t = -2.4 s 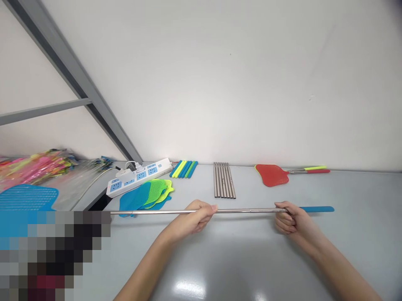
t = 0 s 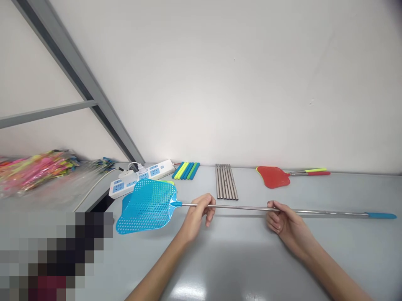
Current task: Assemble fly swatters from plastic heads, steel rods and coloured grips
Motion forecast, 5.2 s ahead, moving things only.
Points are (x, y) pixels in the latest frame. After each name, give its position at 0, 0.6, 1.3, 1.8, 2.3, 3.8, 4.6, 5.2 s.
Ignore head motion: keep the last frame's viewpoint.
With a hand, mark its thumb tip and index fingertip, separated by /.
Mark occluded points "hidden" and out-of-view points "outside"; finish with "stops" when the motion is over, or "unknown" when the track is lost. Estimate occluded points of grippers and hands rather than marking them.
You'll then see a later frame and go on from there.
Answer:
blue fly swatter with telescopic steel rod: (258, 209) (274, 217) (286, 223) (284, 233) (284, 233) (282, 230) (283, 230) (274, 230)
left hand: (210, 196)/(213, 210) (224, 206)/(230, 225) (230, 211)/(236, 232) (239, 221)/(240, 239) (236, 224)/(239, 236) (234, 216)/(235, 243) (236, 216)/(233, 240) (238, 221)/(238, 250)
right hand: (276, 202)/(271, 208) (266, 210)/(260, 216) (264, 212)/(263, 235) (258, 219)/(260, 253) (257, 220)/(263, 253) (257, 216)/(262, 244) (258, 218)/(258, 240) (259, 219)/(261, 244)

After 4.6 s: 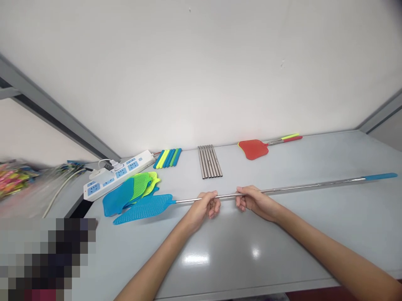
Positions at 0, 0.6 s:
blue fly swatter with telescopic steel rod: (259, 192) (251, 195)
left hand: (218, 191)/(217, 211) (219, 194)/(222, 218)

